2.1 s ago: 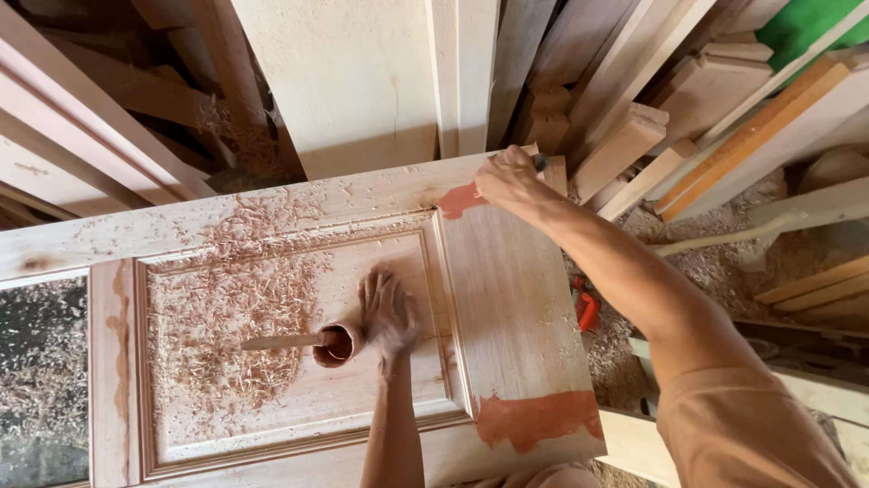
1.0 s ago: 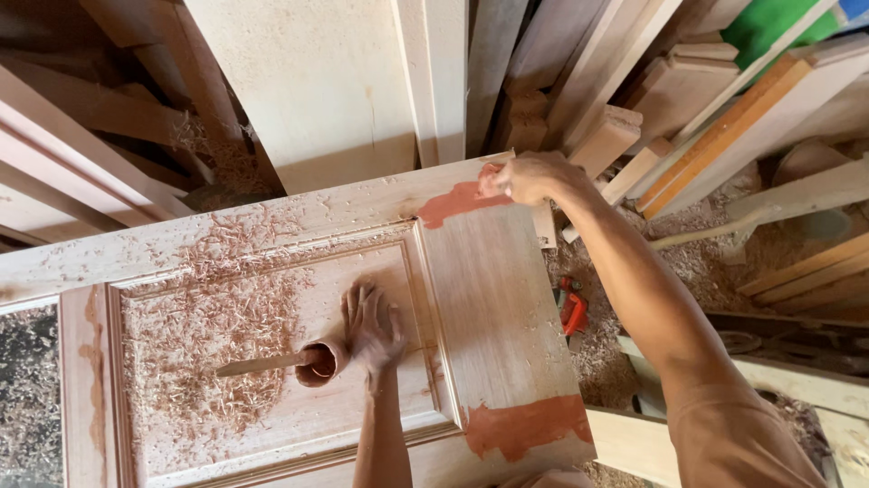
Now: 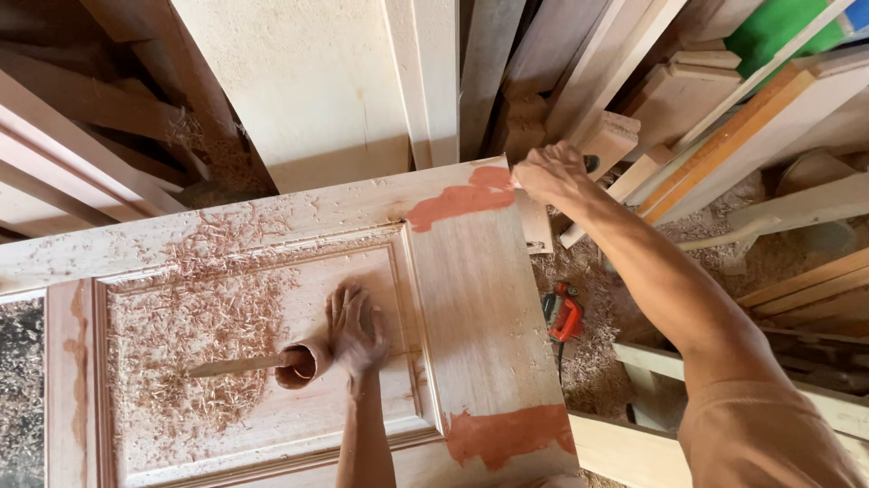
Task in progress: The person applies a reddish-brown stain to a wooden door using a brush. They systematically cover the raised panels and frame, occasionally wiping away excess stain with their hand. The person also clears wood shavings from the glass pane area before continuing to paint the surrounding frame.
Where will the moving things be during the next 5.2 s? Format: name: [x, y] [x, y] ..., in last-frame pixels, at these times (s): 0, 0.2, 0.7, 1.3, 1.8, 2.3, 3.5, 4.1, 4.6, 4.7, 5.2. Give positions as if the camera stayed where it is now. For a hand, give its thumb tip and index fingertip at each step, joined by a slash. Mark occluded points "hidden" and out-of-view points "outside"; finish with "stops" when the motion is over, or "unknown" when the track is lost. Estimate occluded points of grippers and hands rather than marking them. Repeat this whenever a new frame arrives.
putty knife with dark handle: [550, 169] [483, 174] [540, 150] [509, 153] [542, 150] [546, 124] [559, 135] [561, 124] [476, 221] [470, 232] [455, 257]
cup of reddish filler with stirring stick: [301, 363] [301, 363] [301, 363] [301, 363] [301, 363] [301, 363] [301, 363] [301, 363] [301, 363] [301, 363] [221, 376]
left hand: [371, 304]/[363, 288] [371, 304]/[364, 289] [370, 303]/[362, 289] [370, 304]/[361, 288] [367, 304]/[358, 288] [366, 303]/[357, 288] [366, 303]/[358, 288] [363, 305]/[356, 291] [358, 308]/[349, 293] [356, 306]/[349, 293] [301, 329]/[295, 312]
right hand: [541, 170]/[521, 178] [496, 166]/[509, 180] [524, 150]/[517, 161] [516, 149]/[509, 163] [535, 156]/[539, 171] [534, 144]/[550, 148] [554, 138]/[517, 146] [515, 142]/[506, 126] [467, 232]/[460, 209] [468, 250]/[469, 224] [456, 257]/[449, 259]

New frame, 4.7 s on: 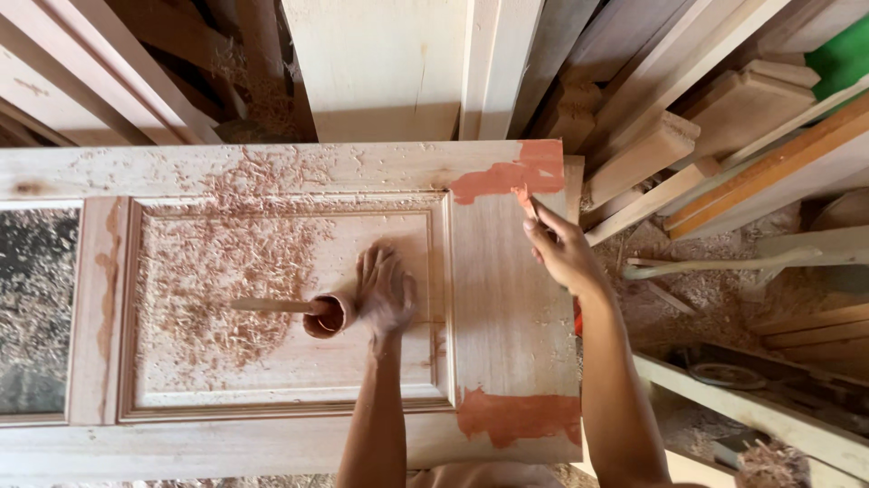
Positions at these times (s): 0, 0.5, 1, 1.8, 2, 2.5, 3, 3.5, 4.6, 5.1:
putty knife with dark handle: [532, 211] [512, 235] [523, 243] [504, 225] [497, 228] [477, 192] [476, 189] [472, 190] stops
cup of reddish filler with stirring stick: [329, 313] [262, 315] [238, 279] [228, 317] stops
left hand: [405, 271]/[398, 257] [347, 285]/[342, 267] [322, 253]/[317, 237] [314, 258]/[299, 231] [314, 265]/[299, 241] [315, 277]/[302, 256] stops
right hand: [529, 229]/[532, 203] [514, 235]/[504, 237] [521, 245]/[528, 234] [504, 227]/[498, 222] [496, 228]/[493, 216] [468, 200]/[458, 178] [476, 189]/[459, 175] [464, 198]/[456, 183] [456, 199]/[455, 181] [459, 191]/[454, 179]

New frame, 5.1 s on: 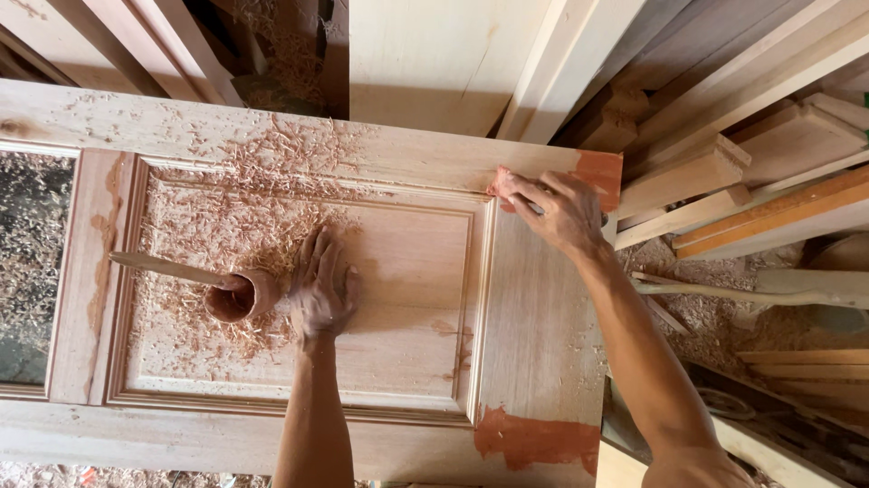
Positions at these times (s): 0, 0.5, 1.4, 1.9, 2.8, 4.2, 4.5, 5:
putty knife with dark handle: [523, 197] [528, 202] [555, 228] [527, 206] [460, 232] [482, 223] stops
left hand: [347, 264]/[334, 239] [346, 264]/[334, 239] [336, 254]/[332, 232] [334, 250]/[331, 230] [318, 238]/[313, 216] stops
right hand: [513, 196]/[512, 182] [516, 202]/[501, 187] [561, 236]/[549, 232] [534, 216]/[536, 211] [467, 205]/[454, 220] [482, 197]/[474, 208] stops

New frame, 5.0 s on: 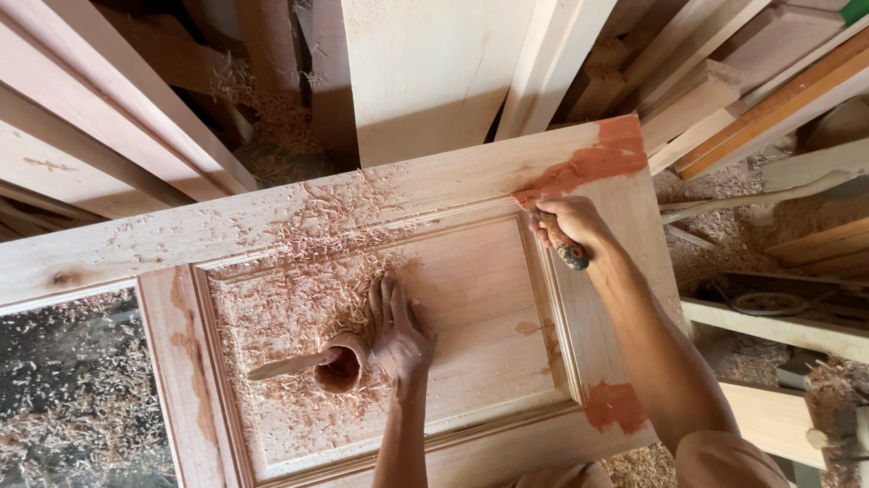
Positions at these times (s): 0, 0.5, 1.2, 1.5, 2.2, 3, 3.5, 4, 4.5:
putty knife with dark handle: [547, 225] [543, 243] [609, 204] [621, 192] [635, 216] [657, 208] [686, 191] [684, 184] [671, 175]
left hand: [408, 298]/[397, 280] [412, 298]/[397, 279] [417, 302]/[403, 282] [420, 302]/[407, 283] [422, 303]/[407, 283] [426, 303]/[411, 284] stops
right hand: [539, 199]/[535, 212] [541, 207]/[534, 224] [586, 202]/[578, 187] [602, 188]/[599, 172] [643, 222]/[634, 200] [660, 207]/[642, 210] [689, 195]/[681, 191] [693, 190]/[687, 179] [686, 191]/[672, 172]

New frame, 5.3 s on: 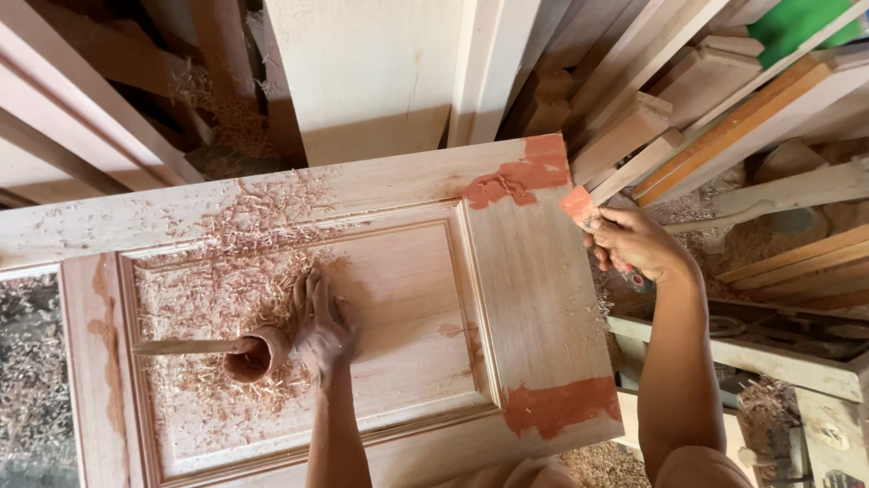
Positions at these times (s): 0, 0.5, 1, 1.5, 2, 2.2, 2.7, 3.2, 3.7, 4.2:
putty knife with dark handle: [593, 226] [484, 201] [468, 204] [456, 211] [504, 190] [485, 213] [456, 204] [452, 203] [470, 223] [499, 188]
right hand: [593, 226]/[587, 231] [489, 212]/[489, 208] [468, 214]/[475, 209] [450, 222]/[459, 205] [499, 206]/[501, 184] [488, 225]/[485, 216] [458, 215]/[461, 216] [455, 215]/[454, 199] [456, 215]/[459, 215] [469, 193]/[475, 199]

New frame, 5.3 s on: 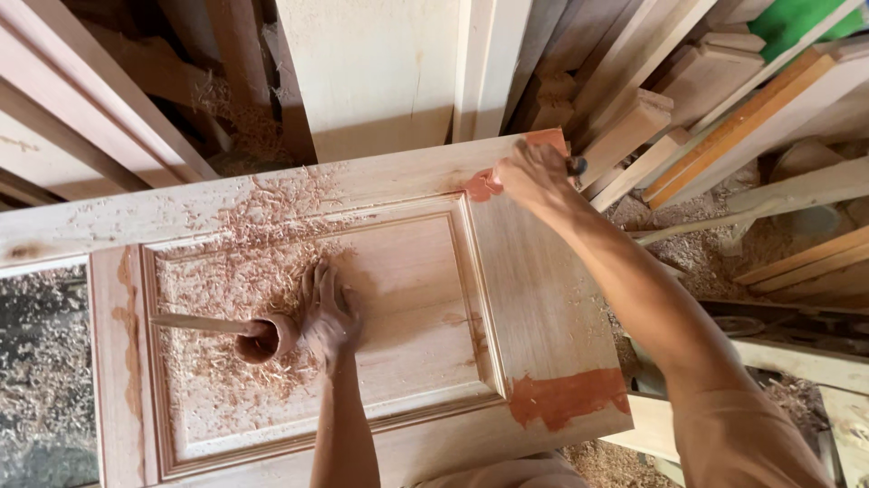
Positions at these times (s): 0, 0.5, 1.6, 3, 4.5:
putty knife with dark handle: [532, 171] [545, 172] [580, 136] [585, 192] [457, 461]
cup of reddish filler with stirring stick: [265, 338] [265, 338] [265, 338] [265, 338] [372, 333]
left hand: [340, 285]/[328, 266] [342, 290]/[329, 270] [345, 289]/[335, 274] [340, 296]/[329, 280] [371, 366]/[343, 334]
right hand: [510, 173]/[517, 186] [545, 184]/[549, 186] [565, 144]/[566, 155] [577, 202]/[562, 209] [441, 460]/[441, 437]

